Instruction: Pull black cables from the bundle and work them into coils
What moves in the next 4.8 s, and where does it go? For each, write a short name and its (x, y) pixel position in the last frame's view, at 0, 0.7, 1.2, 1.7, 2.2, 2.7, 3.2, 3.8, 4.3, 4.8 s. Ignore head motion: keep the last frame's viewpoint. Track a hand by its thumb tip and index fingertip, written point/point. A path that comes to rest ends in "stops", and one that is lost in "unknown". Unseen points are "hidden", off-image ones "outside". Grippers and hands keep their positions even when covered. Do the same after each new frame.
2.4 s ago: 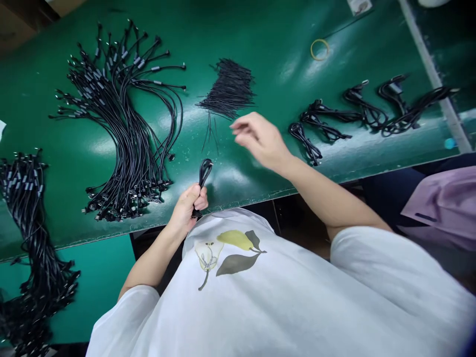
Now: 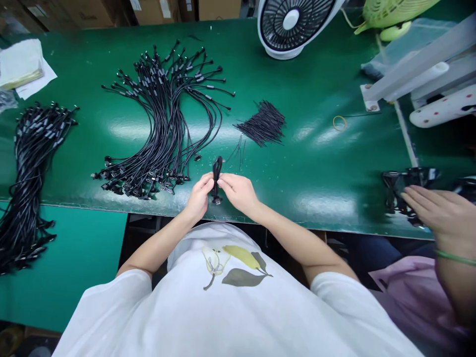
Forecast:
black cable: (216, 180) (226, 181) (221, 186) (226, 181) (306, 177) (337, 181) stops
black cable: hidden hidden hidden hidden hidden hidden (164, 156) (191, 173) (203, 179) (188, 158)
left hand: (215, 180)/(218, 180) (223, 198)/(222, 200) (224, 188)/(227, 176) (215, 173)/(218, 165) (200, 176)/(199, 166) (194, 163)/(194, 166) (143, 218)/(144, 224) (151, 188)/(160, 188) (189, 188)/(193, 194) (159, 168)/(165, 157)
right hand: (220, 180)/(220, 187) (226, 180)/(228, 189) (222, 184)/(221, 195) (228, 188)/(230, 190) (301, 183)/(301, 183) (271, 169)/(272, 157) (189, 109)/(186, 112) (240, 161)/(242, 161) (237, 173)/(234, 178) (250, 181)/(242, 174)

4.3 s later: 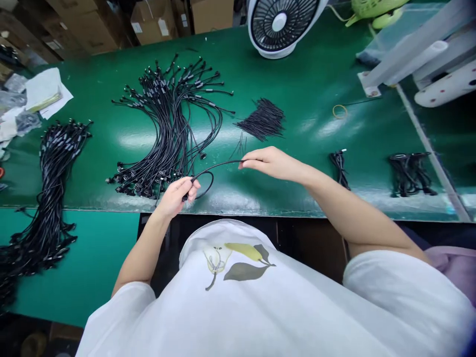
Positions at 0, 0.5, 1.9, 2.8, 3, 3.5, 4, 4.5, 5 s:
black cable: (208, 173) (193, 154) (213, 190) (231, 199) (233, 198) (233, 184) (220, 180) (232, 176) (237, 177)
left hand: (195, 180)/(200, 187) (167, 165)/(172, 155) (217, 194)/(220, 200) (234, 200)/(235, 208) (234, 197)/(239, 207) (233, 184)/(232, 193) (215, 166)/(220, 175) (235, 181)/(231, 192) (238, 177)/(234, 190)
right hand: (240, 164)/(238, 171) (253, 172)/(245, 167) (214, 177)/(211, 183) (222, 165)/(224, 172) (224, 165)/(226, 172) (236, 161)/(233, 157) (216, 188)/(215, 177) (222, 173)/(229, 166) (238, 162)/(233, 163)

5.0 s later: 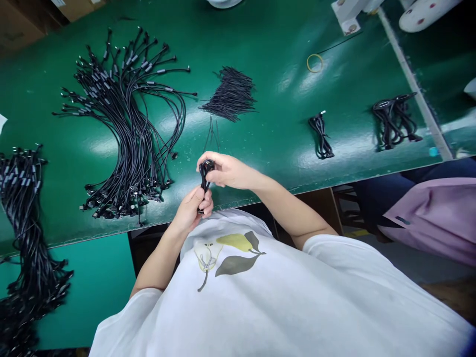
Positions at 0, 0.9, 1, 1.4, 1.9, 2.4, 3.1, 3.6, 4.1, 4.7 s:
black cable: (205, 185) (202, 191) (204, 193) (194, 184) (203, 186) (208, 187) (191, 183) (198, 183) (197, 203) (181, 175)
black twist tie: hidden hidden hidden hidden hidden hidden (220, 149) (194, 184) hidden hidden
left hand: (204, 186)/(207, 198) (201, 191)/(206, 200) (201, 192)/(207, 200) (197, 185)/(202, 193) (210, 192)/(213, 196) (209, 187)/(215, 194) (193, 182)/(196, 185) (197, 185)/(199, 180) (205, 192)/(203, 199) (185, 179)/(189, 175)
right hand: (199, 171)/(197, 169) (217, 186)/(203, 171) (215, 180)/(207, 173) (210, 167)/(203, 150) (199, 175)/(195, 154) (201, 163)/(201, 170) (222, 154)/(221, 154) (200, 191)/(202, 195) (203, 199)/(207, 196) (192, 165)/(195, 174)

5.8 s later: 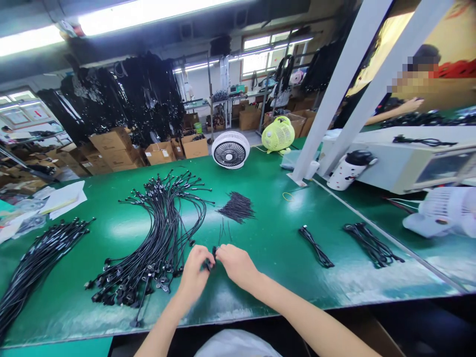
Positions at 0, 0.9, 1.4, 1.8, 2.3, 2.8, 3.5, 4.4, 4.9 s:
black cable: (211, 258) (221, 264) (226, 266) (236, 268) (246, 258) (296, 247) (295, 253) stops
black cable: hidden hidden hidden hidden hidden hidden (173, 247) (153, 197) (187, 278)
left hand: (214, 266)/(215, 265) (218, 272)/(222, 285) (225, 276)/(229, 285) (235, 276)/(236, 291) (239, 280)/(242, 286) (181, 256)/(178, 248) (170, 268)/(173, 268) (58, 338)/(71, 354) (184, 288)/(189, 286)
right hand: (220, 255)/(220, 262) (215, 259)/(216, 245) (221, 250)/(222, 253) (230, 239)/(231, 243) (245, 266)/(242, 266) (289, 260)/(289, 250) (174, 246)/(169, 235) (160, 203)/(156, 202) (193, 287)/(199, 285)

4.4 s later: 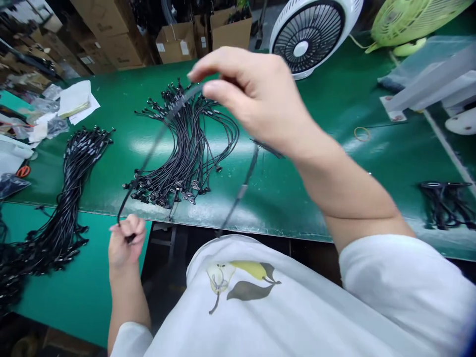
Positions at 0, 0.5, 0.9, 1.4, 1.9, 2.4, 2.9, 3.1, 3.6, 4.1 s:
black cable: (190, 93) (220, 201) (219, 190) (218, 195) (209, 183) (226, 204) (234, 203) (240, 211) (248, 207) (255, 217)
left hand: (112, 227)/(126, 236) (218, 209)/(221, 207) (194, 201)/(202, 206) (197, 212)/(198, 214) (183, 193)/(190, 191) (224, 207)/(226, 211) (228, 206)/(227, 220) (233, 213)/(230, 228) (250, 222)/(249, 230) (256, 212)/(254, 224)
right hand: (208, 99)/(196, 100) (226, 209)/(231, 208) (265, 187)/(259, 187) (280, 181)/(274, 179) (275, 183)/(268, 181) (241, 213)/(237, 217) (245, 184)/(243, 197) (245, 183)/(239, 192) (254, 169)/(243, 182) (258, 173)/(253, 185)

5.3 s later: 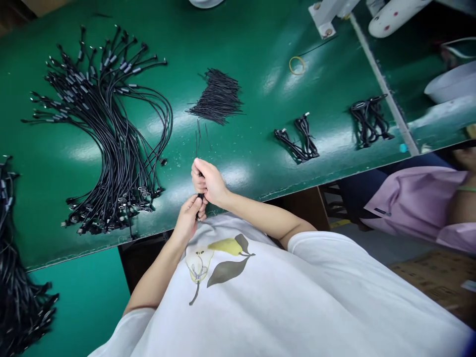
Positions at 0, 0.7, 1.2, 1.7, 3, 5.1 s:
black cable: (200, 194) (188, 188) (184, 193) (193, 193) (205, 200) (203, 188)
black twist tie: hidden hidden (239, 114) (203, 192) hidden hidden
left hand: (204, 198)/(204, 204) (188, 183)/(191, 196) (184, 192)/(190, 197) (192, 196)/(197, 187) (202, 206)/(199, 212) unknown
right hand: (196, 157)/(196, 173) (219, 130)/(218, 133) (240, 118)/(242, 118) (210, 185)/(208, 185) (201, 210)/(206, 207) (202, 200)/(208, 203)

